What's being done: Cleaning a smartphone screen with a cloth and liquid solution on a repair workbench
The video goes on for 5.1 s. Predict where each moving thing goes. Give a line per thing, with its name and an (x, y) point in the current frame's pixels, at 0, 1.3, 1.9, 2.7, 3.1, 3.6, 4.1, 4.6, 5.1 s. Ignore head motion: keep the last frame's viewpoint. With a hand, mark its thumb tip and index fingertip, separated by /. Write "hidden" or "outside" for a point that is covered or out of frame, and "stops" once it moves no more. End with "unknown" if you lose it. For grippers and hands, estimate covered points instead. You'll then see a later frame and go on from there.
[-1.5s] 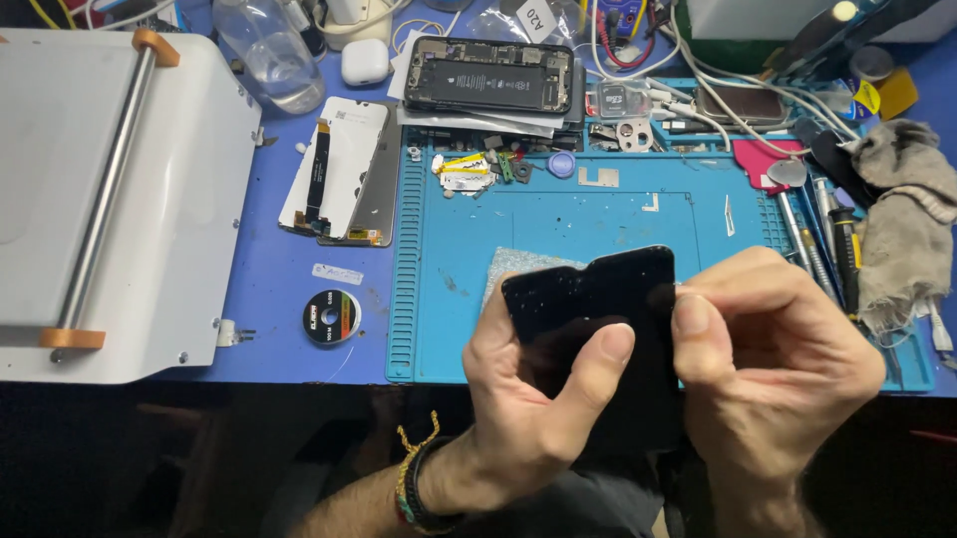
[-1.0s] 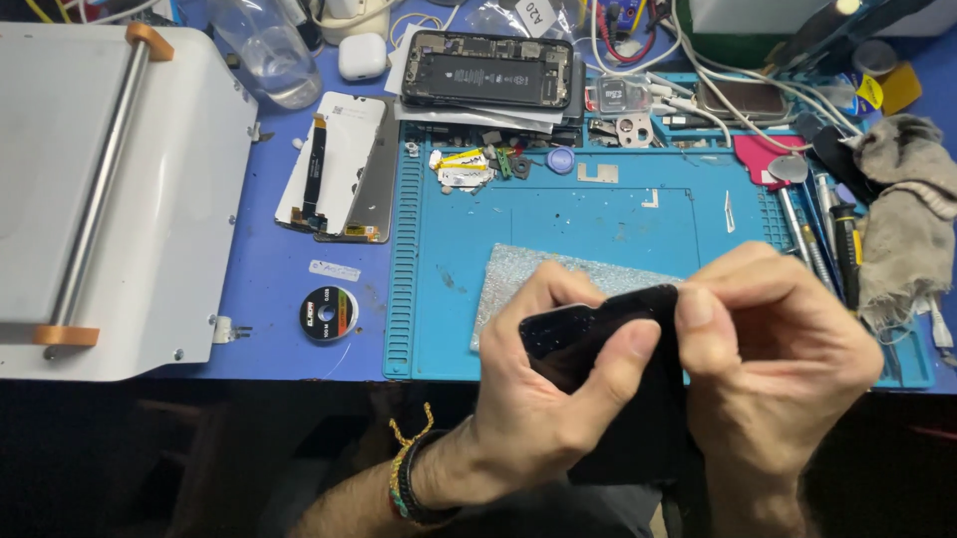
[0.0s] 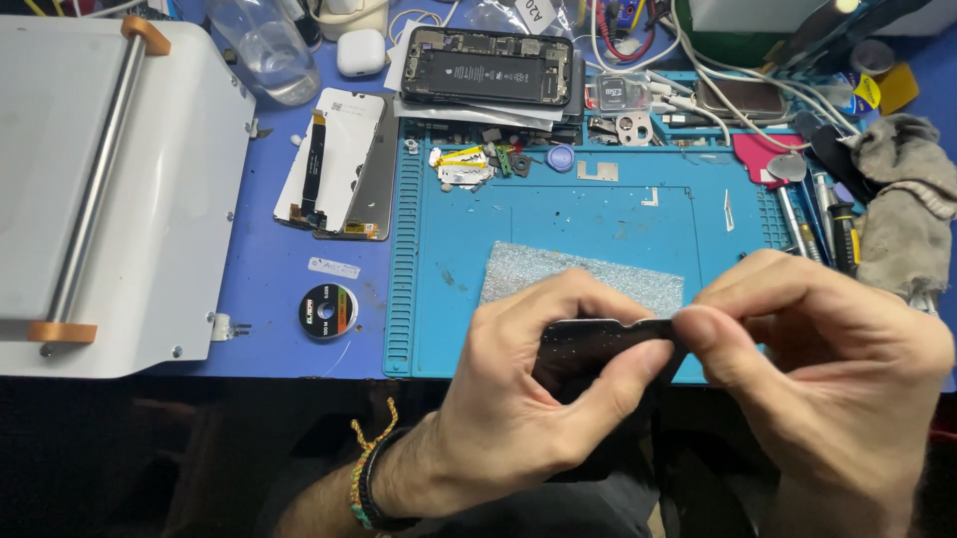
black smartphone screen panel: (613, 381) (602, 370) (598, 378) (606, 377) (604, 377) (597, 387) (592, 388) (590, 390) (590, 401)
left hand: (660, 348)/(644, 337) (644, 328)/(616, 309) (649, 337)/(608, 332) (670, 357)/(630, 340) (663, 354)/(635, 339) (667, 351)/(635, 341) (663, 339)/(643, 331) (667, 350)/(637, 339) (661, 377)/(632, 356)
right hand: (687, 309)/(701, 328) (704, 316)/(666, 310) (696, 297)/(677, 308) (686, 308)/(684, 312) (666, 308)/(666, 312) (686, 311)/(686, 311) (697, 303)/(695, 304) (696, 341)/(675, 326) (686, 401)/(703, 394)

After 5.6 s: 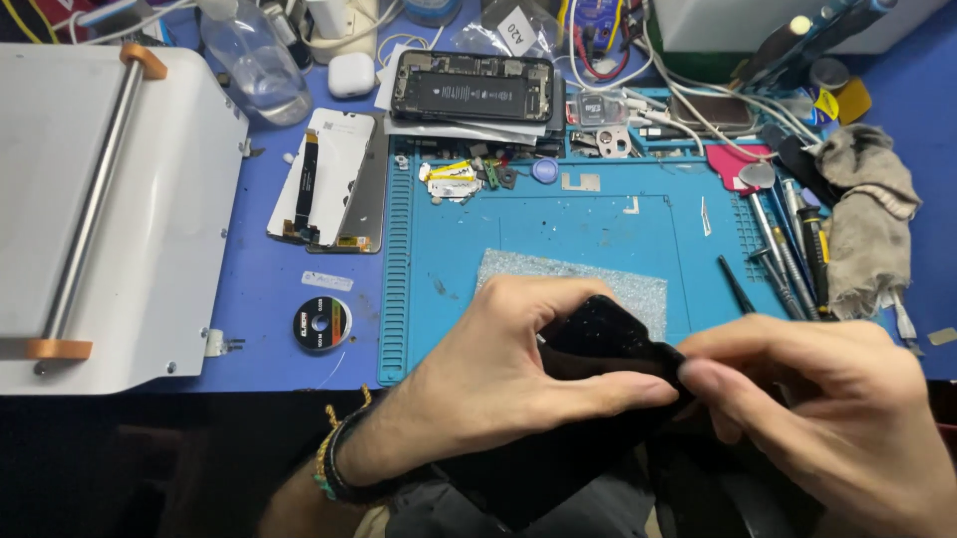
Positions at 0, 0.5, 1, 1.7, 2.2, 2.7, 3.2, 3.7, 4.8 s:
black smartphone screen panel: (568, 411) (612, 383) (615, 405) (608, 413) (601, 414) (588, 413) (597, 445) (585, 405) (585, 376)
left hand: (664, 390)/(618, 370) (634, 343)/(628, 335) (647, 370)/(635, 354) (641, 366)/(646, 344) (624, 375)/(618, 365) (634, 398)/(639, 351) (643, 433)/(626, 397) (633, 374)/(631, 344) (613, 375)/(587, 317)
right hand: (692, 375)/(680, 373) (694, 307)/(702, 312) (683, 300)/(694, 307) (643, 310)/(674, 314) (685, 304)/(674, 324) (658, 356)/(661, 327) (775, 263)/(720, 296) (726, 279)/(679, 302) (891, 208)/(839, 158)

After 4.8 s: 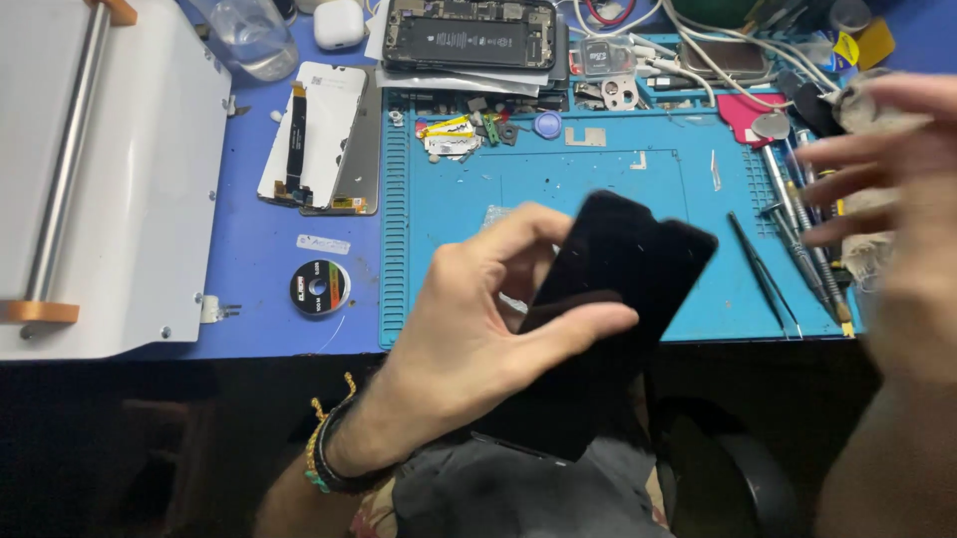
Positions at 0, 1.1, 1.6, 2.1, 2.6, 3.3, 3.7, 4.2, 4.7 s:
black smartphone screen panel: (595, 326) (681, 430) (707, 375) (615, 424) (580, 279) (595, 288) (594, 279) (594, 288) (588, 289)
silvery foam pad: (496, 221) (496, 221) (496, 221) (496, 221) (496, 221) (613, 246) (611, 259) (601, 281) (601, 281)
left hand: (625, 323)/(598, 264) outside/(686, 376) (380, 398)/(379, 415) (570, 400)/(577, 381) (500, 232)/(454, 190) (557, 336)/(539, 221) (624, 324)/(626, 229) (618, 328)/(624, 251) (620, 325)/(618, 251)
right hand: (927, 138)/(869, 90) (740, 391)/(703, 366) (818, 352)/(783, 332) (648, 482)/(627, 366) (602, 324)/(595, 216) (646, 329)/(634, 234) (884, 164)/(871, 160) (838, 43)/(832, 34) unknown

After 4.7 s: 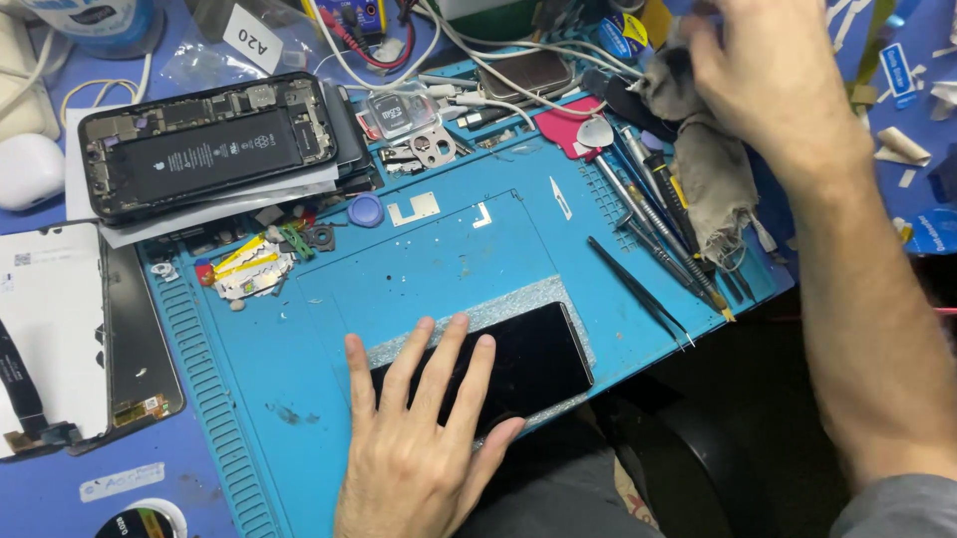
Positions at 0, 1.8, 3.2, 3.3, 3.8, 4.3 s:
small white cleaning cloth: hidden (676, 263) outside outside outside outside
left hand: (522, 416)/(490, 341) (508, 494)/(452, 375) outside outside outside/(38, 533) outside

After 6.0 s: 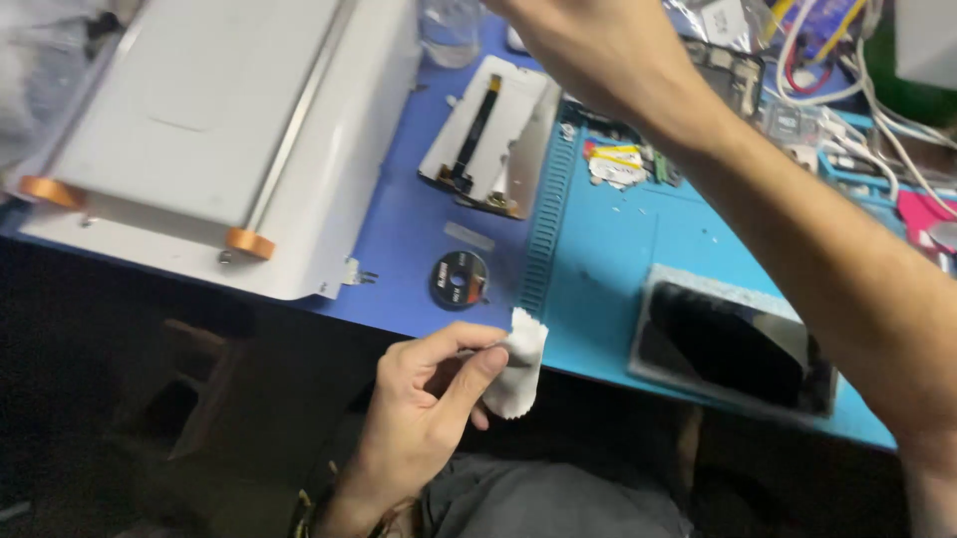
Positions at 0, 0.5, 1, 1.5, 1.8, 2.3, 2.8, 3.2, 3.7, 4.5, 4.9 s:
small white cleaning cloth: (516, 363) (716, 518) (887, 400) (771, 368) (764, 367) (728, 363) (736, 372) (749, 336) (758, 327) (787, 345) (751, 333)
left hand: (500, 356)/(510, 352) (731, 503)/(727, 500) (785, 399)/(760, 297) (730, 401)/(744, 287) (728, 403)/(743, 281) (736, 391)/(748, 277) (722, 400)/(739, 255) (713, 411)/(718, 263) (720, 405)/(720, 264) (708, 417)/(722, 265) (710, 415)/(722, 264)
right hand: outside/(512, 4) outside/(719, 506) (898, 427)/(950, 433) (772, 427)/(759, 374) (767, 415)/(749, 363) (735, 412)/(722, 365) (757, 420)/(735, 373) (747, 384)/(741, 333) (783, 353)/(765, 333) (812, 362)/(793, 346) (777, 362)/(760, 337)

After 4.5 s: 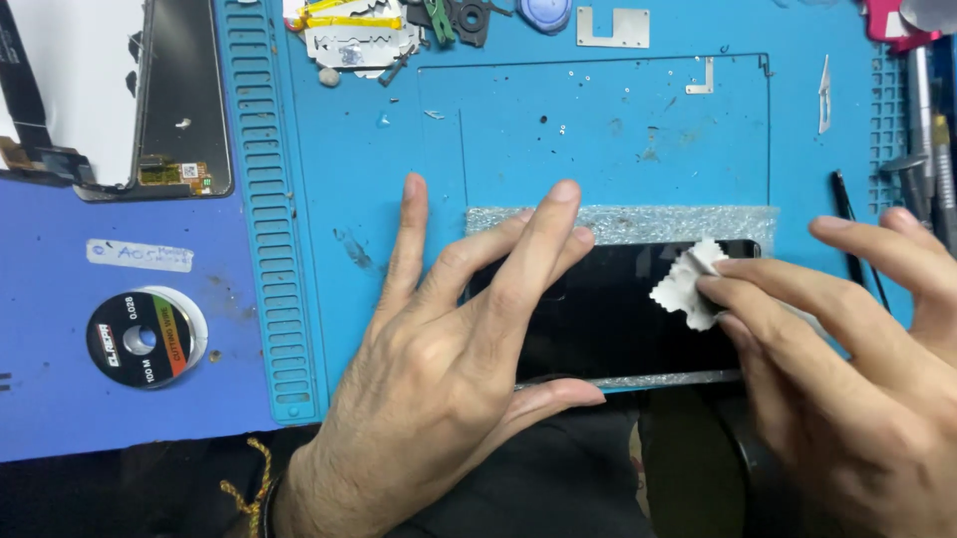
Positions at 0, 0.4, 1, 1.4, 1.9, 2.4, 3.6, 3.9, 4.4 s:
small white cleaning cloth: (700, 284) (642, 284) (605, 271) (654, 298) (622, 269) (610, 260) (625, 254) (676, 255) (689, 263)
left hand: (601, 409)/(561, 206) (602, 407)/(560, 206) (601, 411)/(553, 206) (610, 411)/(555, 211) (606, 410)/(554, 213) (602, 408)/(559, 211) (613, 410)/(549, 197) (613, 410)/(553, 192) (633, 397)/(536, 211)
right hand: (736, 307)/(708, 284) (683, 327)/(655, 290) (643, 314)/(616, 283) (694, 341)/(662, 295) (661, 291)/(637, 268) (642, 283)/(618, 257) (671, 311)/(628, 247) (713, 273)/(681, 247) (731, 297)/(688, 253)

